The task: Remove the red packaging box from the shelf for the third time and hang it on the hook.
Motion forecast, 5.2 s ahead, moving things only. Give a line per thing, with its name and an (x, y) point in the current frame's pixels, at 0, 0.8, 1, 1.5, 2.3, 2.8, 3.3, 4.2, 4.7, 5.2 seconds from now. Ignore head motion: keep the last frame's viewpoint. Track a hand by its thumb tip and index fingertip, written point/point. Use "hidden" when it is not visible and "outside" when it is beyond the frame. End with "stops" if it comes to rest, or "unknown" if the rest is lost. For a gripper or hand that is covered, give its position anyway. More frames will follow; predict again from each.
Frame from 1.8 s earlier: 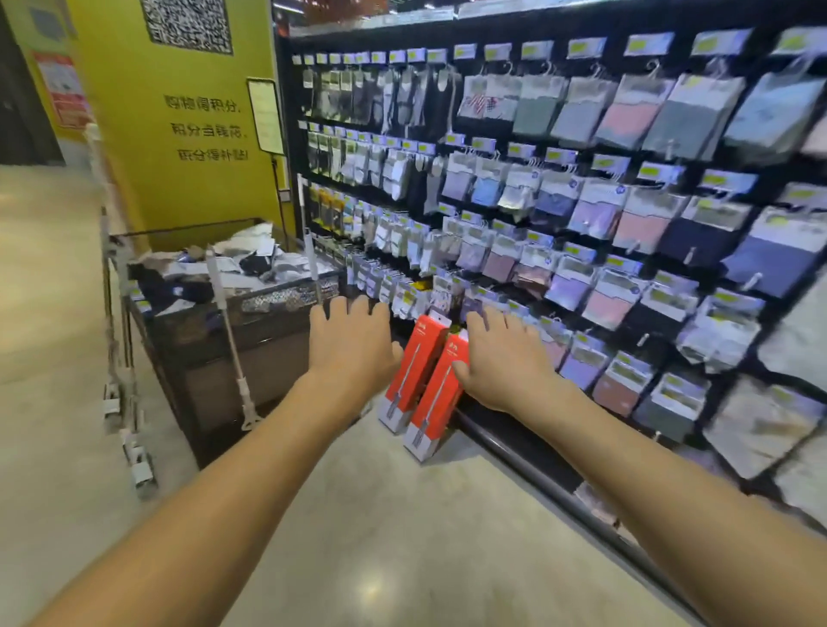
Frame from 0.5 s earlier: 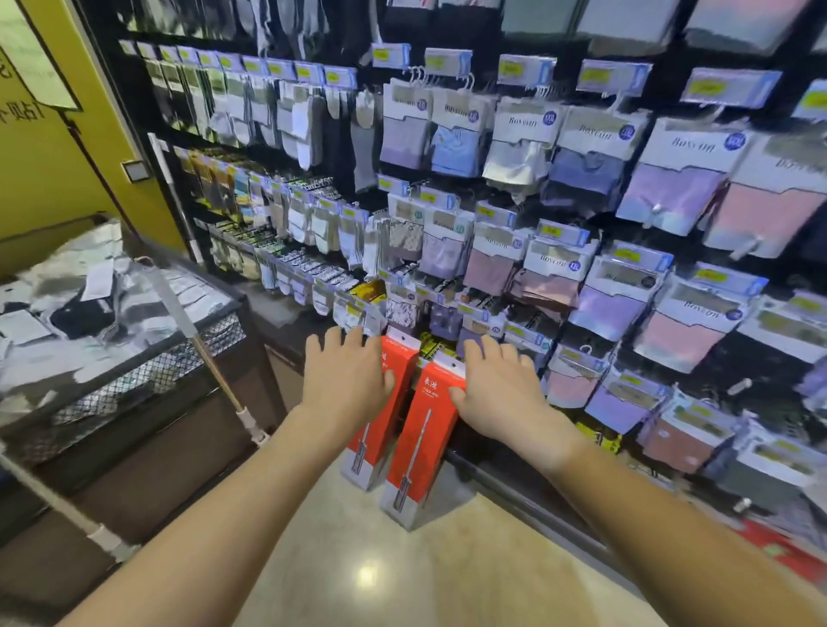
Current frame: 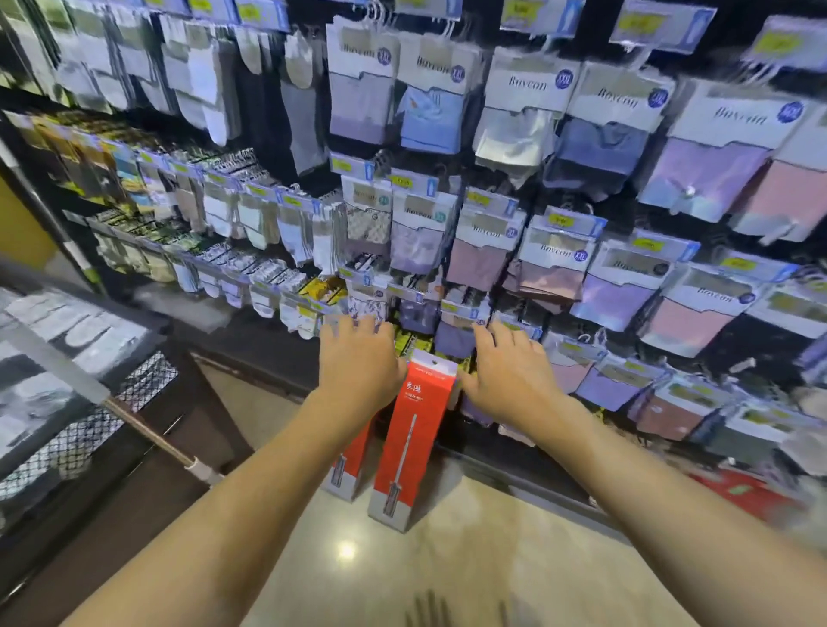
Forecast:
red mop packaging box: (411, 441) (411, 441) (411, 441) (411, 441) (418, 443) (424, 460) (501, 454) outside hidden hidden
left hand: (398, 356)/(379, 334) (415, 334)/(401, 324) (420, 348)/(406, 338) (424, 361)/(410, 357) (418, 369)/(419, 371) (419, 393)/(421, 393) (489, 379)/(494, 378) outside unknown
right hand: (461, 371)/(482, 332) (447, 342)/(462, 325) (442, 356)/(457, 341) (442, 366)/(460, 369) (448, 379)/(451, 391) (453, 412)/(448, 415) (530, 415)/(530, 411) outside unknown

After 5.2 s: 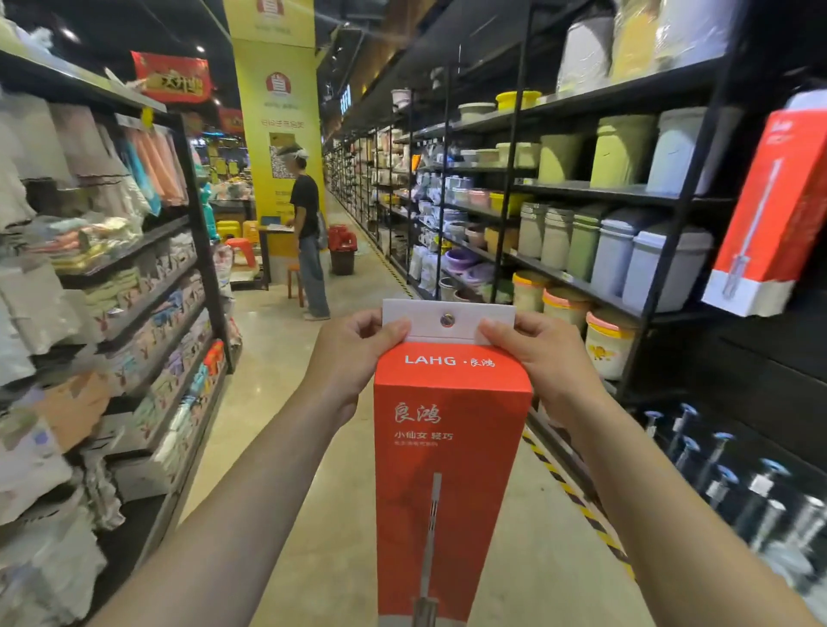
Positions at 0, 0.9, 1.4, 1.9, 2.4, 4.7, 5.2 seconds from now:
red mop packaging box: (443, 472) (625, 344) (678, 313) (686, 280) (715, 255) (780, 185) (782, 186)
left hand: (405, 319)/(406, 328) (622, 237)/(623, 240) (677, 223)/(678, 226) (695, 200)/(696, 202) (722, 175)/(723, 178) unknown
right hand: (484, 323)/(479, 320) (680, 245)/(676, 247) (730, 223)/(730, 224) (737, 202)/(742, 205) (763, 174)/(769, 175) (820, 97)/outside (826, 99)/outside

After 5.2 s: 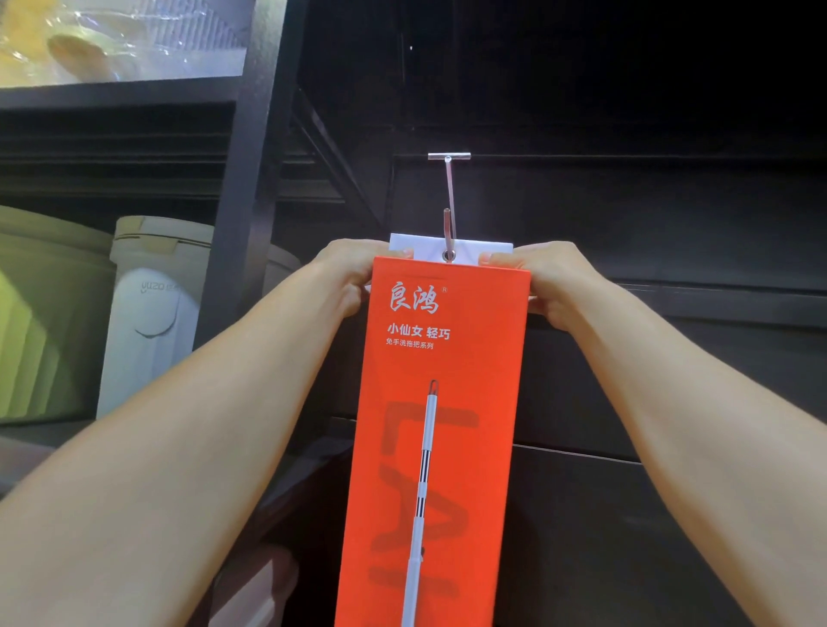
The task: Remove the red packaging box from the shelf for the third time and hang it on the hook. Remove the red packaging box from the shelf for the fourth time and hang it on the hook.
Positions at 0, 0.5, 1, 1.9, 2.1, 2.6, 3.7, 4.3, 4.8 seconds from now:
red mop packaging box: (432, 452) (434, 455) (433, 460) (413, 551) (413, 551) hidden hidden hidden hidden
right hand: (480, 261)/(490, 266) (481, 269)/(524, 268) (497, 260)/(505, 256) (602, 429)/(641, 380) outside unknown

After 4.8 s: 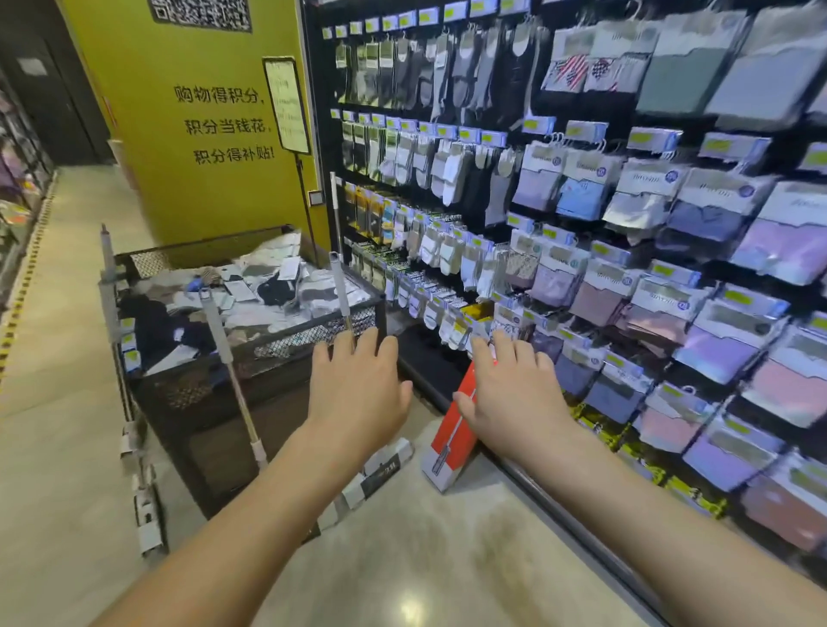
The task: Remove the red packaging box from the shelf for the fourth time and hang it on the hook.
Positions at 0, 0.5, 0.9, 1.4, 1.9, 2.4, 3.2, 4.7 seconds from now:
red mop packaging box: (454, 430) (454, 430) (454, 430) (454, 430) (454, 430) (479, 427) (475, 449) (614, 500)
left hand: (410, 377)/(389, 337) (400, 305)/(393, 288) (433, 309)/(431, 298) (476, 310)/(470, 307) (484, 333)/(476, 335) (484, 345)/(476, 350) (479, 359)/(481, 359) (621, 360)/(617, 361)
right hand: (456, 392)/(482, 339) (433, 323)/(457, 300) (460, 323)/(486, 311) (494, 320)/(513, 314) (502, 338)/(520, 344) (511, 355)/(515, 359) (503, 372)/(500, 374) (655, 402)/(657, 401)

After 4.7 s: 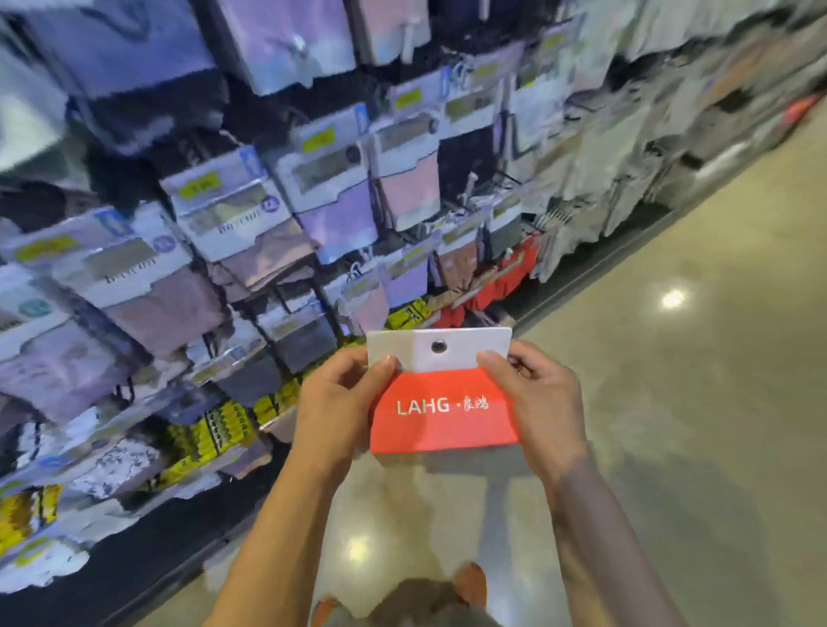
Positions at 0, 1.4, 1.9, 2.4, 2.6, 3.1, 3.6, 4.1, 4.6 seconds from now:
red mop packaging box: (442, 401) outside outside outside outside hidden hidden hidden hidden
left hand: (390, 362)/(392, 371) outside outside unknown
right hand: (484, 355)/(482, 351) outside unknown

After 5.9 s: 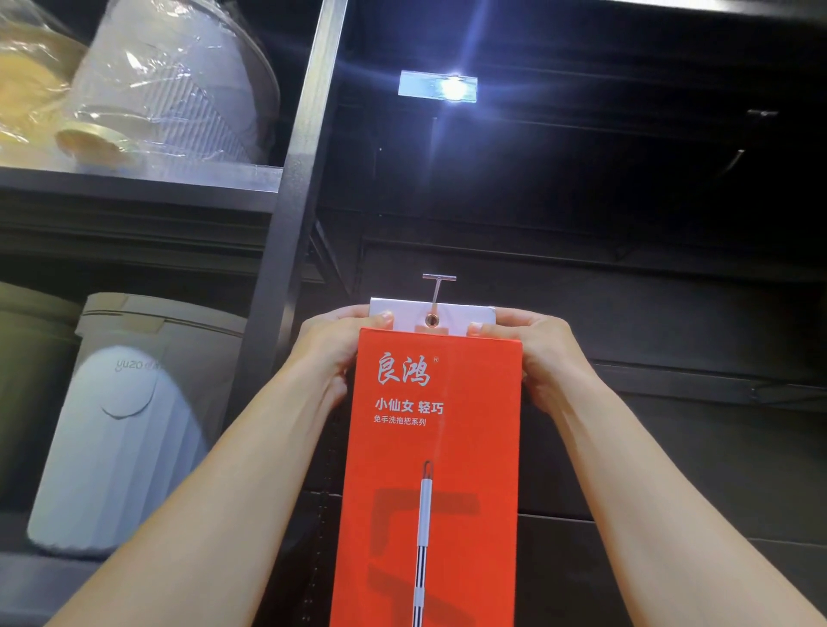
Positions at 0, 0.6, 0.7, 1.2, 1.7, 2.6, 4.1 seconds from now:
red mop packaging box: (430, 491) (428, 488) (429, 488) (428, 491) (427, 484) (423, 501) outside
left hand: (390, 311)/(386, 311) (388, 309)/(384, 308) (387, 310)/(384, 309) (390, 317)/(385, 316) (394, 329)/(388, 325) (388, 326)/(381, 317) unknown
right hand: (468, 333)/(469, 321) (467, 334)/(469, 323) (467, 334)/(469, 323) (467, 340)/(469, 331) (465, 347)/(465, 338) (475, 341)/(480, 323) unknown

